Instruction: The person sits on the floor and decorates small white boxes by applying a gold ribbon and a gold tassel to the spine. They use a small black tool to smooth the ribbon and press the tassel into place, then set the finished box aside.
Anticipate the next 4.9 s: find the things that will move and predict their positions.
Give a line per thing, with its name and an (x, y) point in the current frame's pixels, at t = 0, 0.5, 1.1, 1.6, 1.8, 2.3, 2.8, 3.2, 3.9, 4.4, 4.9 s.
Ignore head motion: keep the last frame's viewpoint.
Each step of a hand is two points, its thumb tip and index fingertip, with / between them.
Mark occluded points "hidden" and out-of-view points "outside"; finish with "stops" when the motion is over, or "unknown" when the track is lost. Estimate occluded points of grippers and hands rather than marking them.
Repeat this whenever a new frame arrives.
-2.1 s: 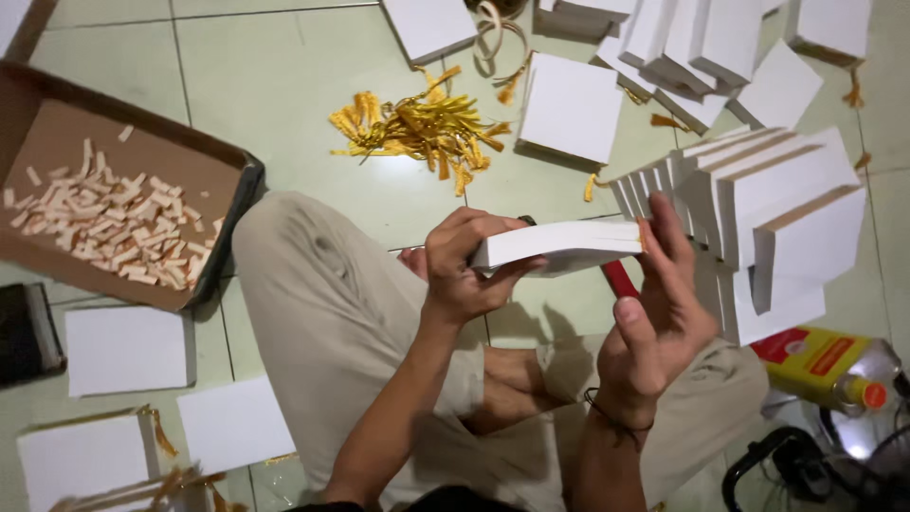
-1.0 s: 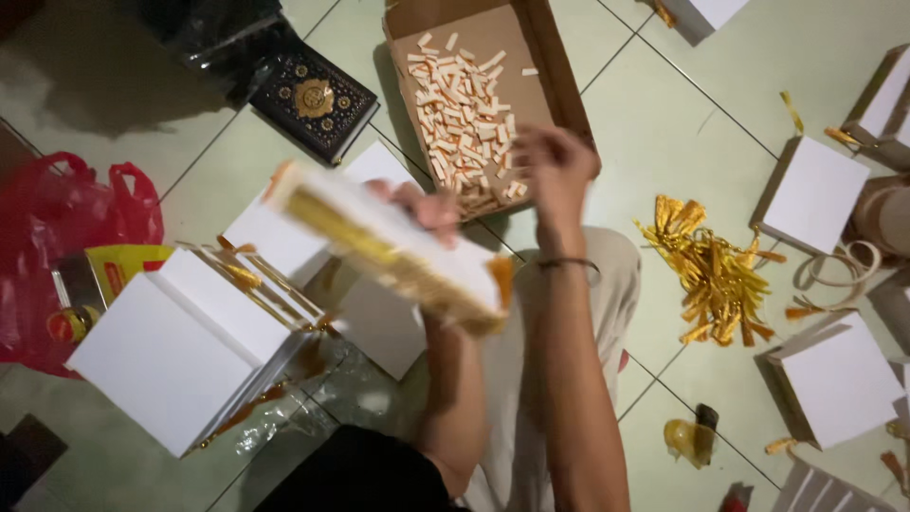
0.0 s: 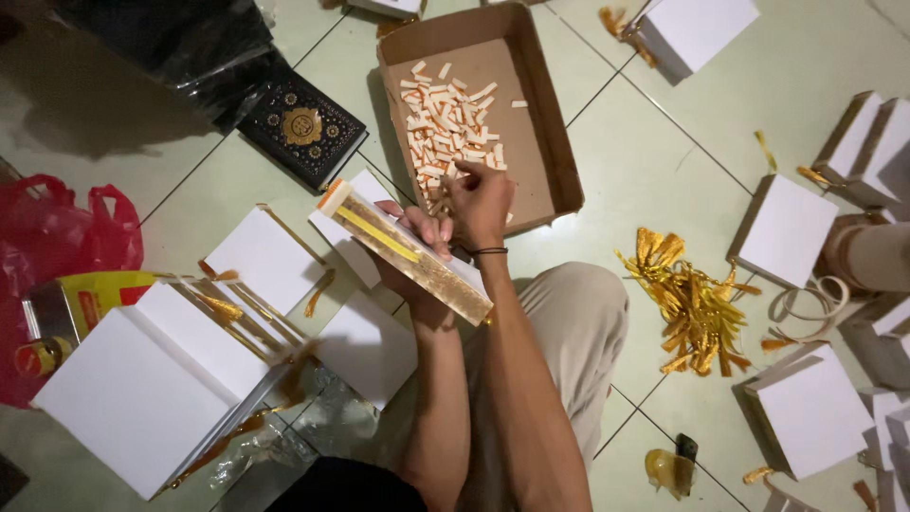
white book block with gold tassel: (405, 253) (562, 320) (727, 459) (704, 425) (703, 430) (697, 425) (773, 458) outside outside outside outside
small cream strip with orange edge: hidden (735, 455) outside outside outside outside outside outside outside outside outside
left hand: (380, 254)/(395, 219) (503, 277)/(543, 286) (702, 398)/(717, 390) (685, 368)/(681, 376) (685, 372)/(686, 375) (675, 369)/(685, 376) (790, 416)/(765, 423) outside outside outside outside
right hand: (447, 185)/(453, 166) (743, 477)/(737, 467) outside outside outside outside outside outside outside outside outside

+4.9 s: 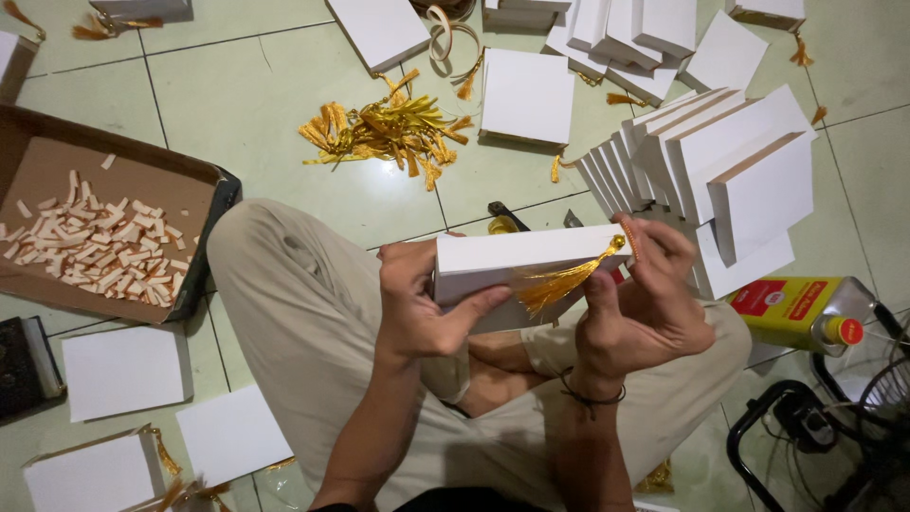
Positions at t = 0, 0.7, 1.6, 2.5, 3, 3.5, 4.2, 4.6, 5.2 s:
white book block with gold tassel: (532, 267) (530, 266) (525, 270) (517, 271) (518, 313) (516, 360) (526, 356) (529, 348) (535, 344)
small cream strip with orange edge: (628, 238) (626, 234) (639, 251) (614, 249) (626, 294) (643, 363) (647, 341) (651, 329) (652, 321)
left hand: (500, 298)/(480, 277) (500, 296)/(483, 275) (501, 296)/(468, 290) (494, 301)/(456, 292) (502, 336)/(496, 310) (458, 393)/(486, 344) (463, 387)/(487, 343) (469, 379)/(488, 342) (500, 381)/(494, 337)
right hand: (585, 277)/(624, 247) (593, 262)/(625, 254) (650, 274)/(646, 264) (599, 271)/(616, 266) (610, 324)/(630, 301) (619, 391)/(636, 367) (613, 375)/(642, 351) (619, 365)/(643, 337) (649, 337)/(658, 329)

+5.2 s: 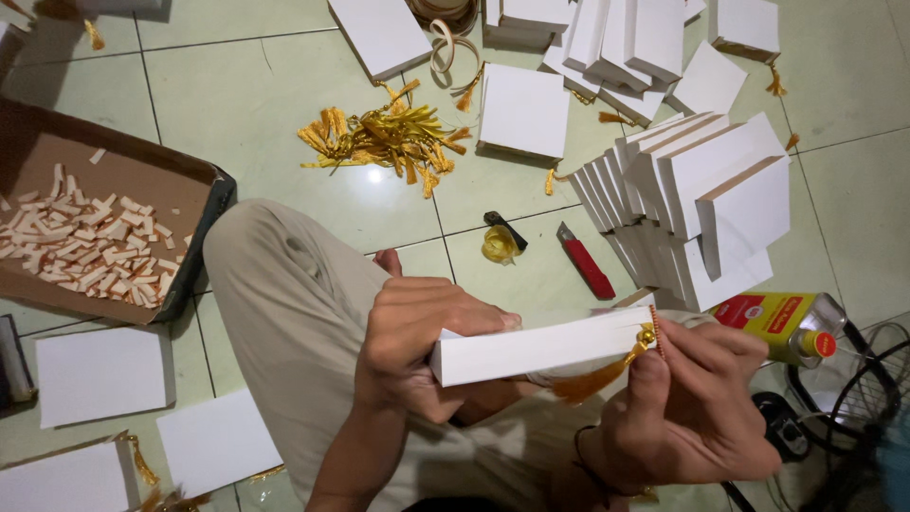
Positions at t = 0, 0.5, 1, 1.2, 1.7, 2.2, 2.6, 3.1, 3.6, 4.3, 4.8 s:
white book block with gold tassel: (546, 350) (546, 348) (543, 352) (542, 350) (538, 353) (493, 335) (515, 335) (506, 315) (444, 256) (439, 184) (426, 177)
small cream strip with orange edge: (655, 330) (657, 333) (659, 352) (655, 350) (656, 368) (599, 366) (638, 355) (627, 333) (457, 195) hidden hidden
left hand: (518, 384)/(508, 342) (531, 384)/(509, 340) (501, 360)/(506, 348) (511, 360)/(507, 344) (518, 367)/(508, 345) (477, 356)/(449, 319) (480, 354)/(450, 303) (465, 329)/(417, 268) (401, 275)/(359, 238) (428, 197)/(418, 199) (389, 195)/(385, 187)
right hand: (654, 345)/(661, 338) (657, 344)/(658, 338) (629, 384)/(652, 305) (635, 359)/(657, 325) (587, 417)/(657, 347) outside/(629, 399) (598, 470)/(635, 380) (627, 448)/(632, 349) (631, 352)/(652, 253) (491, 280)/(509, 247) (481, 225)/(480, 197)

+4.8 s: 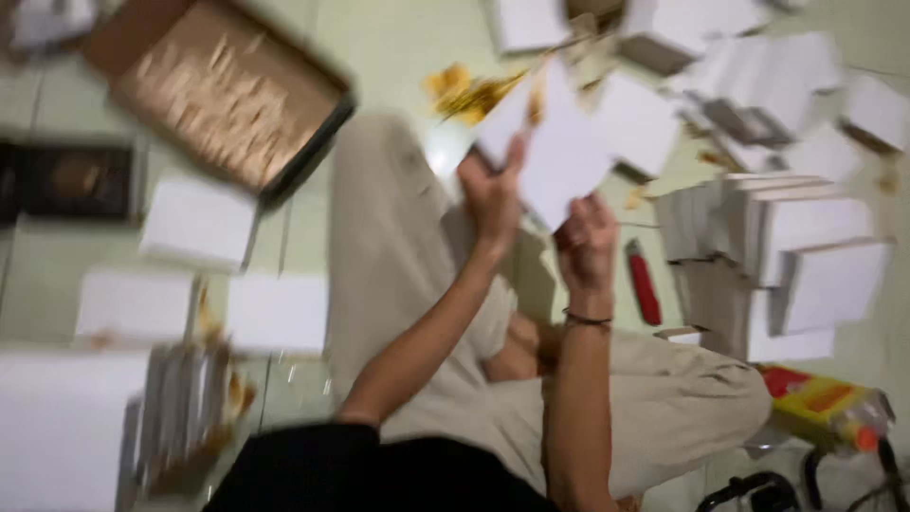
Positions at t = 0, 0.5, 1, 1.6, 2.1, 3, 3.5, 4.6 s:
white book block with gold tassel: (547, 142) (303, 233) outside outside outside outside outside (81, 378)
left hand: (523, 138)/(516, 134) (294, 240)/(286, 218) outside outside outside outside outside (436, 218)/(434, 193)
right hand: (574, 207)/(580, 183) (406, 279)/(414, 210) (60, 452)/(93, 423) (72, 451)/(111, 438) (64, 447)/(105, 435) outside (45, 281)/(35, 278) (671, 222)/(625, 204)

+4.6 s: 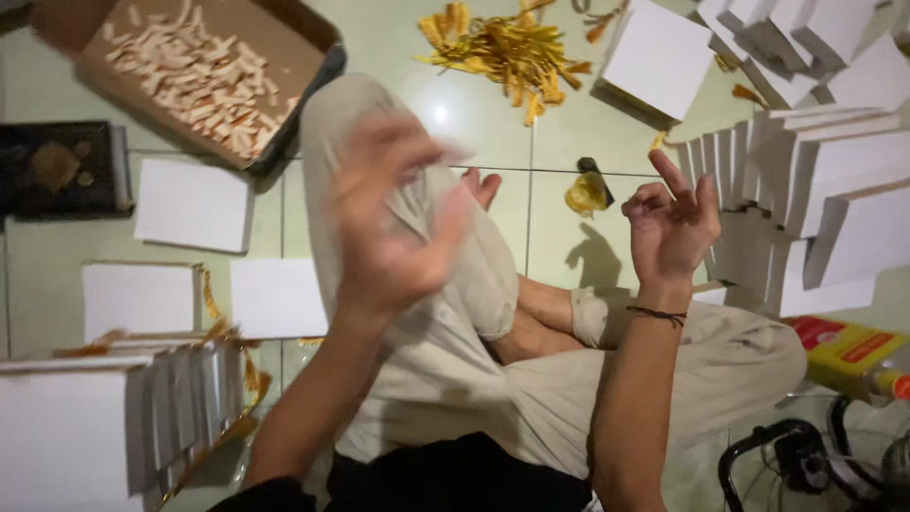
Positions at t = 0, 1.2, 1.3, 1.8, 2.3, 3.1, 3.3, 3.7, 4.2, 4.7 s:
small black flat tool: (594, 181) (594, 181) (594, 181) (629, 153) (626, 135) (640, 139) (649, 151) (627, 142) (630, 158) (633, 163)
left hand: (449, 205)/(445, 178) (578, 175)/(608, 152) (567, 172)/(599, 142) (596, 140)/(589, 134) (631, 146)/(636, 148) (646, 143)/(659, 152) (644, 150)/(656, 169) (638, 152)/(639, 173) (635, 168)/(634, 187) (640, 169)/(637, 189)
right hand: (710, 182)/(656, 163) (605, 214)/(641, 171) (601, 213)/(644, 167) (630, 183)/(685, 151) (651, 183)/(710, 133) (655, 215)/(689, 151) (643, 212)/(683, 145) (678, 175)/(693, 179) (693, 164)/(702, 148) (665, 181)/(666, 143)

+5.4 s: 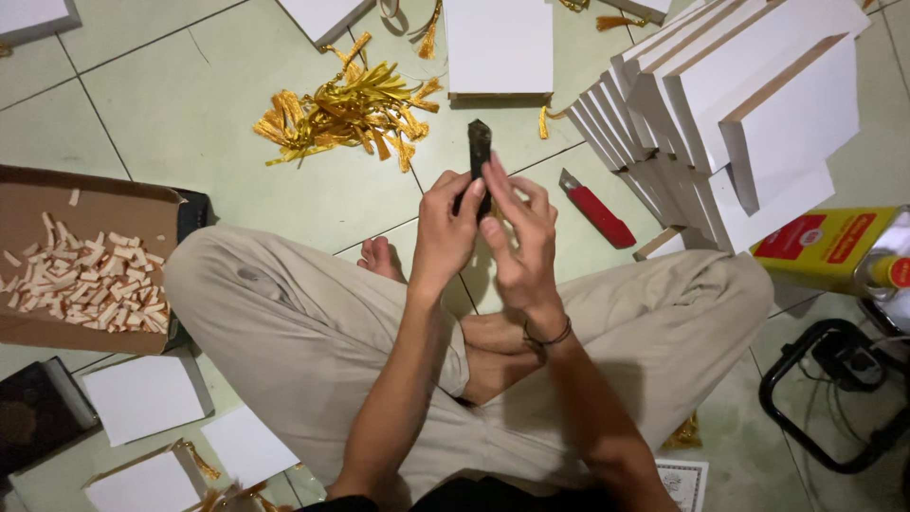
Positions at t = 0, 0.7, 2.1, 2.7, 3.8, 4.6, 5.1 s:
small black flat tool: (481, 168) (479, 166) (492, 173) (461, 159) (466, 161) stops
left hand: (484, 187)/(490, 208) (479, 187)/(489, 203) (491, 194)/(500, 195) (462, 179)/(470, 178) (467, 180)/(475, 180) stops
right hand: (488, 229)/(488, 174) (489, 228)/(491, 172) (520, 186)/(531, 179) (521, 186)/(529, 177) (541, 175)/(546, 177) (571, 165)/(564, 170) (570, 165)/(563, 169)

